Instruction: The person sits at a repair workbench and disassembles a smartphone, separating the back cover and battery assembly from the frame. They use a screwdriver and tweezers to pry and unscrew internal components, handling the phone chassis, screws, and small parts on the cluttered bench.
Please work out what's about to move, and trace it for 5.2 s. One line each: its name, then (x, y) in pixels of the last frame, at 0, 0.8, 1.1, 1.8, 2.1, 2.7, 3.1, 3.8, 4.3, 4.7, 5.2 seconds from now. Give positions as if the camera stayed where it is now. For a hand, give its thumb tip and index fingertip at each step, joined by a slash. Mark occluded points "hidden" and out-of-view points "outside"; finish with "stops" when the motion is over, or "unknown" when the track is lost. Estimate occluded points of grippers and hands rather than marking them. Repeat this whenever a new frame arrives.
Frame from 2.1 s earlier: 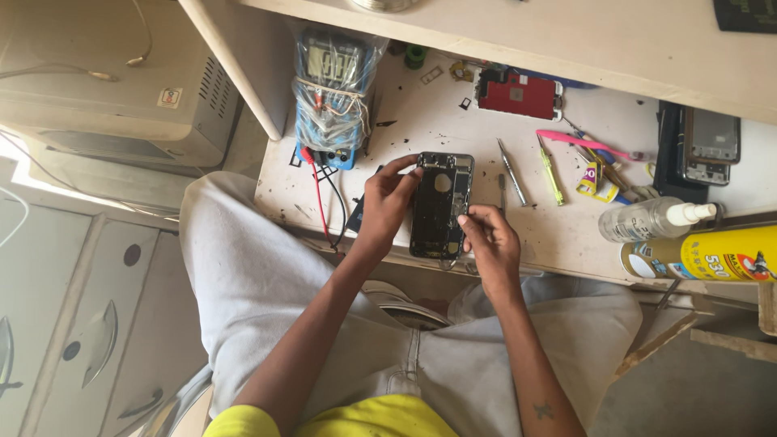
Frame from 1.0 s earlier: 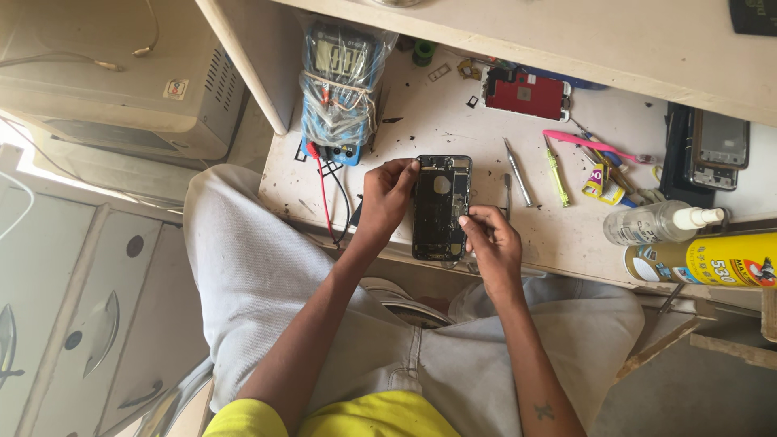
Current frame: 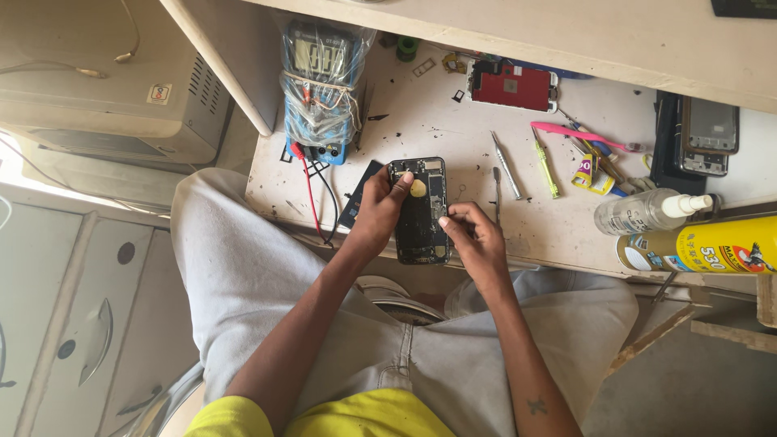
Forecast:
black smartphone chassis: (420, 210) (403, 208) (390, 207) (404, 197) (446, 186) (465, 178) (463, 174) (450, 181) (403, 197) (404, 197) (410, 196)
left hand: (410, 173)/(417, 176) (377, 163)/(416, 150) (352, 163)/(408, 149) (384, 152)/(434, 157) (388, 154)/(421, 150) (350, 135)/(384, 130) (351, 140)/(377, 137) (424, 171)/(410, 146) (370, 162)/(419, 148) (373, 159)/(424, 149) (387, 156)/(432, 153)
right hand: (443, 220)/(445, 216) (402, 247)/(407, 209) (391, 253)/(390, 225) (397, 250)/(416, 201) (475, 223)/(457, 191) (493, 222)/(480, 188) (490, 221)/(483, 188) (486, 219)/(473, 192) (422, 236)/(414, 217) (444, 223)/(436, 200) (402, 241)/(423, 197)

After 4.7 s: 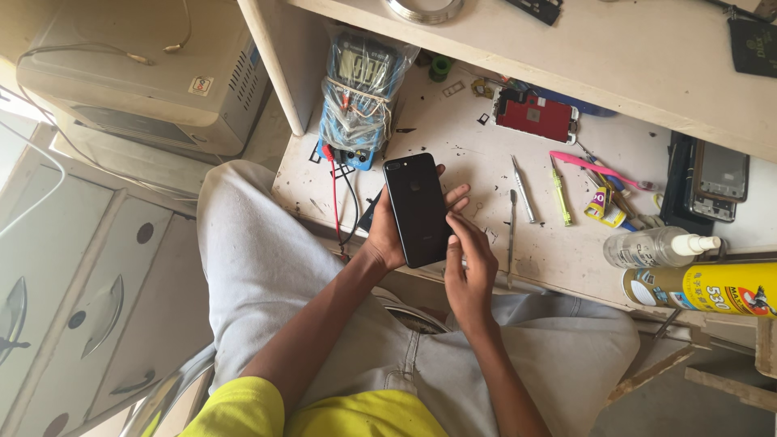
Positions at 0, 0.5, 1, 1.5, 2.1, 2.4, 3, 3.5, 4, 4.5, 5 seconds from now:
black smartphone chassis: (418, 210) (424, 210) (456, 202) (457, 205) (480, 200) (480, 198) (478, 192) (461, 200) (451, 202) (448, 201) (443, 204)
left hand: (391, 170)/(442, 166) (405, 169)/(448, 171) (432, 190)/(445, 173) (439, 193)/(452, 177) (443, 237)/(468, 205) (442, 243)/(466, 199) (447, 237)/(458, 192) (441, 238)/(445, 209) (430, 218)/(426, 190) (424, 221)/(422, 195) (414, 220)/(411, 183)
right hand: (454, 239)/(449, 216) (412, 252)/(437, 212) (485, 231)/(474, 199) (453, 249)/(465, 207) (466, 248)/(487, 205) (468, 242)/(489, 202) (462, 239)/(479, 203) (456, 232)/(460, 216) (461, 237)/(469, 215) (467, 237)/(463, 226) (522, 238)/(515, 230)

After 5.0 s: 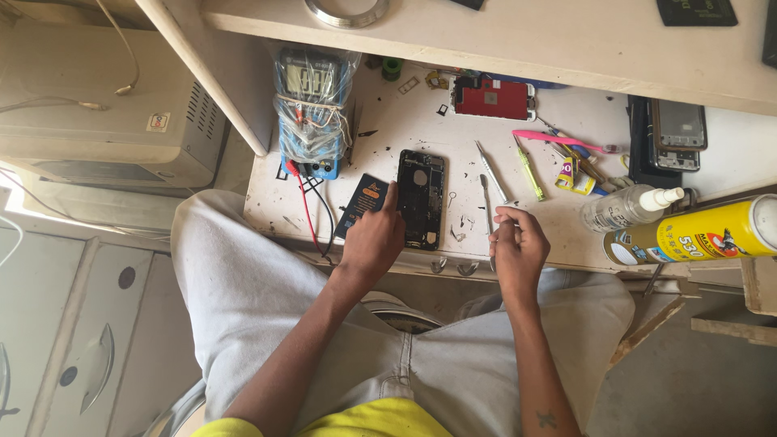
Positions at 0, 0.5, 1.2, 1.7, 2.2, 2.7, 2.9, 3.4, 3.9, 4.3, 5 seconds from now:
black phone battery: (363, 206) (363, 206) (372, 199) (374, 204) (371, 204) (366, 211) (365, 211) (365, 208) (347, 185) (392, 206) (401, 210)
left hand: (397, 219)/(387, 183) (399, 212)/(386, 179) (372, 192)/(365, 185) (382, 211)/(382, 177) (383, 211)/(382, 178) (357, 200)/(346, 209) (369, 216)/(344, 211) (376, 226)/(346, 212) (332, 178)/(356, 197) (369, 200)/(384, 205) (396, 221)/(399, 218)
right hand: (504, 219)/(496, 212) (502, 220)/(493, 213) (497, 220)/(489, 217) (433, 234)/(440, 224) (440, 229)/(443, 222) (442, 227)/(445, 221) (442, 226)/(444, 219) (443, 225)/(445, 218) (444, 225)/(445, 220) (445, 224)/(446, 221) (427, 230)/(426, 213)

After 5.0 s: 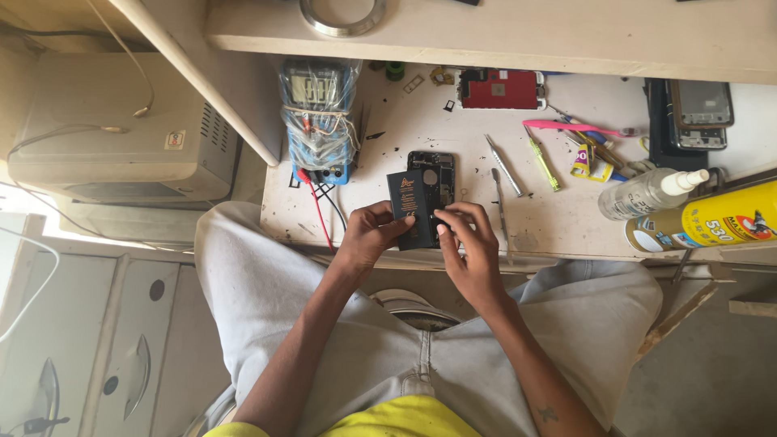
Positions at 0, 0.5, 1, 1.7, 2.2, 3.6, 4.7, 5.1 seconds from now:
left hand: (410, 220)/(413, 216) (416, 223)/(417, 216) (413, 222)/(419, 217) (399, 213)/(401, 209) (403, 205)/(404, 185) (406, 200)/(402, 183) (416, 201)/(411, 187) (419, 221)/(415, 191)
right hand: (442, 227)/(439, 210) (432, 234)/(436, 234) (432, 236)/(434, 237) (431, 268)/(431, 282) (420, 285)/(427, 301) (418, 292)/(431, 306) stops

